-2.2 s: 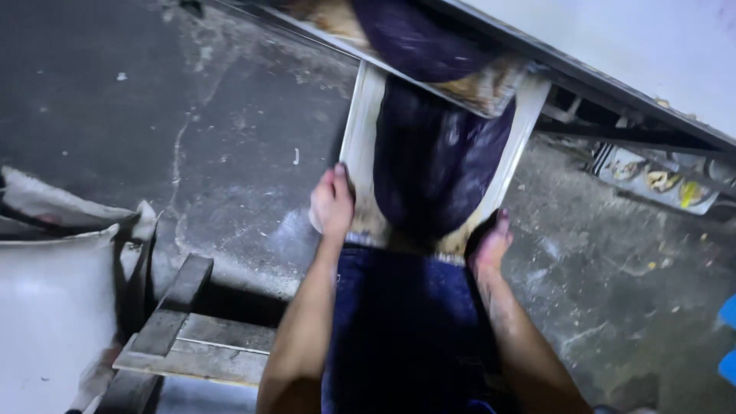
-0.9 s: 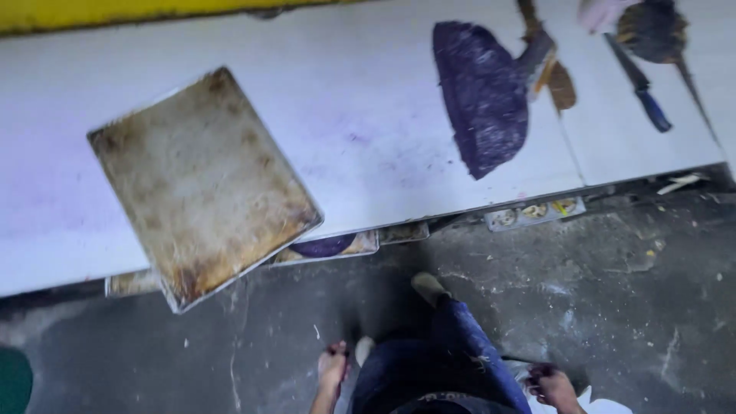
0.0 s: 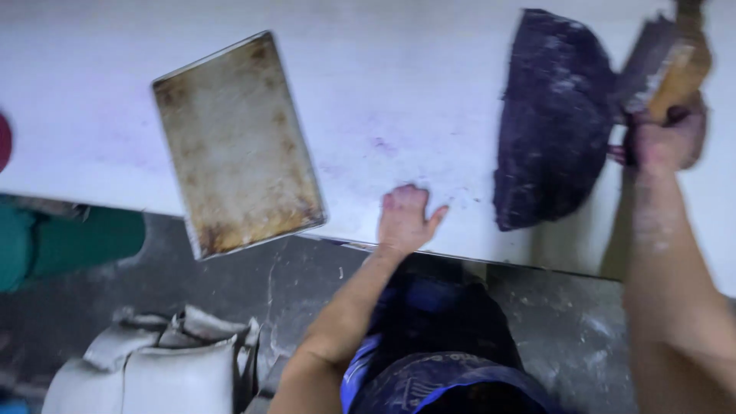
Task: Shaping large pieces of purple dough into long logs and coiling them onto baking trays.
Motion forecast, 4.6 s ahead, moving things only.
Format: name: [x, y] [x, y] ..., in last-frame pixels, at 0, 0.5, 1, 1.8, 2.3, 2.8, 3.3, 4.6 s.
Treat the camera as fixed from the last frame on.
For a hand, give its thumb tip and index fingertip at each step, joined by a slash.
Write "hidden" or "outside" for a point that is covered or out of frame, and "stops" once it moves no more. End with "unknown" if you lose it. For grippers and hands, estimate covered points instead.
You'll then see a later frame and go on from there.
stained metal baking tray: [239, 145] [261, 139] [209, 147] [171, 135] stops
flour-dusted purple dough: [552, 118] [552, 118] [552, 118] [552, 118] [556, 134] [557, 146] [432, 115] [382, 134]
dough scraper with orange handle: [661, 71] [649, 72] [637, 72] [681, 52] [704, 94] stops
left hand: [445, 212]/[424, 203] [317, 144]/[296, 113] [177, 131]/[169, 122] [274, 182]/[272, 163] [567, 72]/[571, 28] [630, 64]/[610, 58] outside [356, 161]/[333, 127]

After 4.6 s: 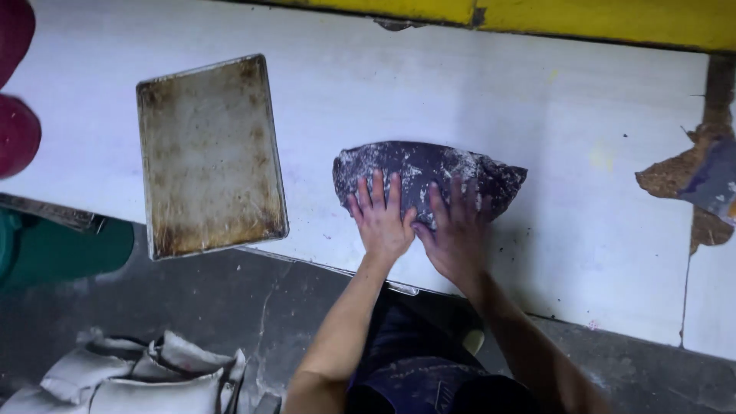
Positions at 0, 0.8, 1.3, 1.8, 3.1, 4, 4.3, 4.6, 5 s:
flour-dusted purple dough: [425, 182] [422, 144] [414, 174] [404, 214] [402, 218] [429, 177] [425, 195] [426, 165] [415, 175]
left hand: [413, 209]/[395, 176] [409, 86]/[396, 94] [382, 164]/[372, 137] [394, 218]/[391, 192] [447, 250]/[472, 194] [451, 197]/[442, 142] [420, 244]/[410, 168] [406, 193]/[389, 140] [377, 228]/[346, 163]
right hand: [416, 228]/[433, 187] [425, 80]/[445, 80] [407, 173]/[420, 149] [523, 187]/[523, 174] [454, 264]/[480, 201] [470, 193]/[463, 148] [450, 236]/[450, 177] [429, 190]/[415, 139] [411, 224]/[405, 172]

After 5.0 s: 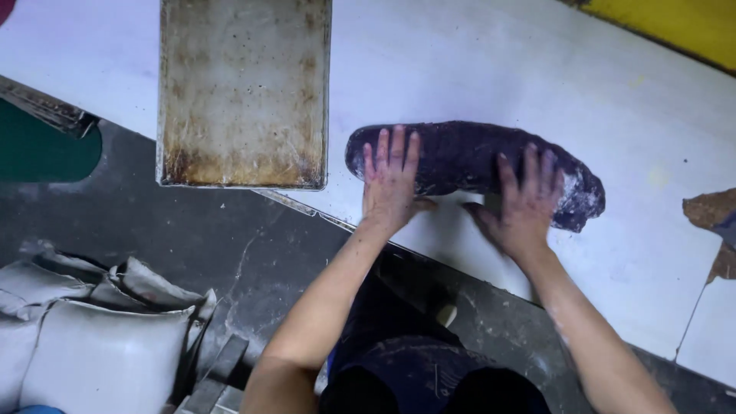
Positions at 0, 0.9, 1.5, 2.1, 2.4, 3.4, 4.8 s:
flour-dusted purple dough: [471, 159] [457, 123] [456, 108] [458, 89] [464, 69] [480, 145] [502, 168]
left hand: [434, 209]/[430, 133] [411, 101]/[395, 69] [442, 78]/[434, 46] [466, 177]/[513, 92] [514, 135]/[548, 78] [569, 243]/[589, 193] [568, 285]/[645, 220]
right hand: [471, 212]/[487, 158] [405, 130]/[415, 79] [439, 141]/[482, 94] [490, 179]/[554, 128] [539, 165]/[583, 107] [569, 250]/[611, 194] [621, 255]/[650, 236]

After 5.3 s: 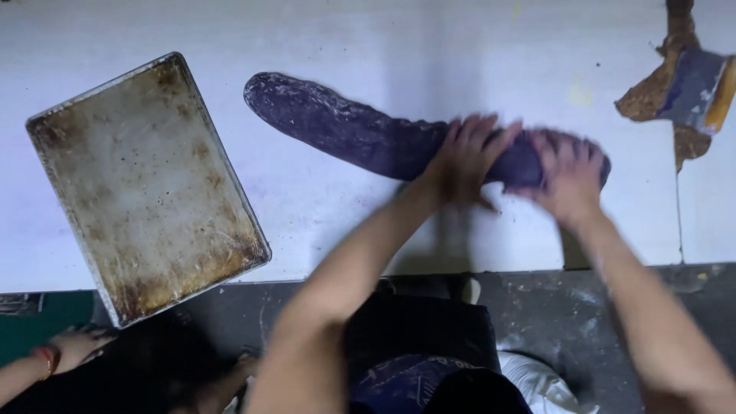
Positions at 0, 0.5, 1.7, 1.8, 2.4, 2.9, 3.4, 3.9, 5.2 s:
flour-dusted purple dough: [425, 149] [425, 119] [392, 110] [399, 91] [371, 121] [391, 166] [375, 185] [389, 190] [519, 216]
left hand: [493, 208]/[508, 125] [460, 161]/[440, 100] [327, 57]/[314, 54] [331, 27]/[318, 35] [276, 79]/[277, 94] [344, 171]/[331, 147] [434, 245]/[445, 176] [526, 271]/[527, 167] [535, 261]/[513, 190]
right hand: [507, 194]/[532, 135] [461, 162]/[480, 106] [336, 119]/[341, 62] [338, 78]/[345, 34] [373, 136]/[362, 78] [447, 190]/[456, 155] [521, 274]/[529, 201] [563, 274]/[585, 201] [591, 224]/[613, 196]

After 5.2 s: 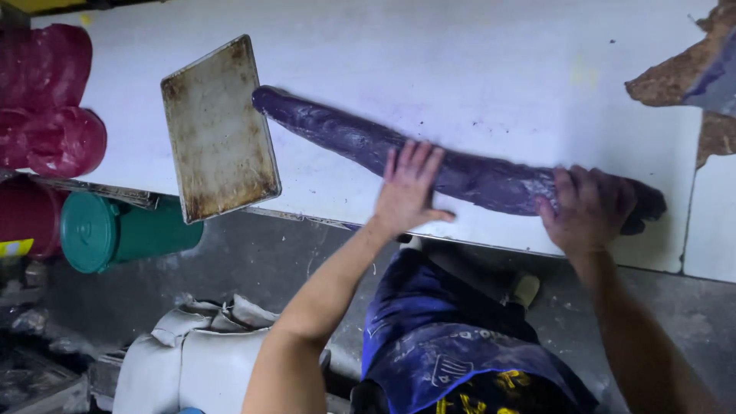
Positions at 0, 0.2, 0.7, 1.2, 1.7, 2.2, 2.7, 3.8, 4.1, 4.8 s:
flour-dusted purple dough: [460, 176] [443, 161] [393, 136] [368, 108] [350, 84] [381, 70] [381, 72] [399, 111] [361, 107] [394, 121]
left hand: [466, 220]/[456, 150] [454, 193]/[442, 133] [381, 142]/[374, 96] [336, 118]/[333, 71] [305, 84]/[287, 44] unknown
right hand: [538, 196]/[562, 168] [541, 183]/[549, 164] [400, 170]/[411, 119] [366, 129]/[374, 88] [318, 96]/[322, 52] [323, 69]/[328, 28] [373, 93]/[392, 38] [433, 198]/[441, 213] [350, 198]/[356, 181] [430, 67]/[425, 63]

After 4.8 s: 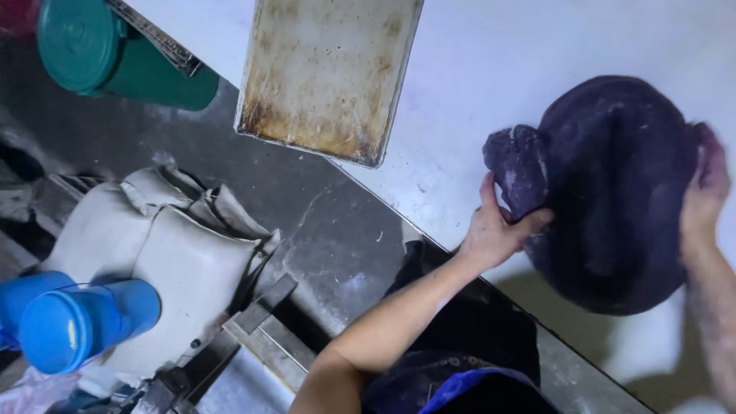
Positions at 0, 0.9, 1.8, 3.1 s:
stained metal baking tray: [331, 58] [331, 58] [368, 78] [450, 192]
flour-dusted purple dough: [609, 193] [300, 1] [353, 78] [429, 206]
left hand: [549, 211]/[493, 173] outside [287, 160]/[299, 174] [360, 200]/[371, 195]
right hand: [699, 143]/[686, 126] [357, 73]/[375, 42] [394, 230]/[404, 211] [475, 290]/[464, 298]

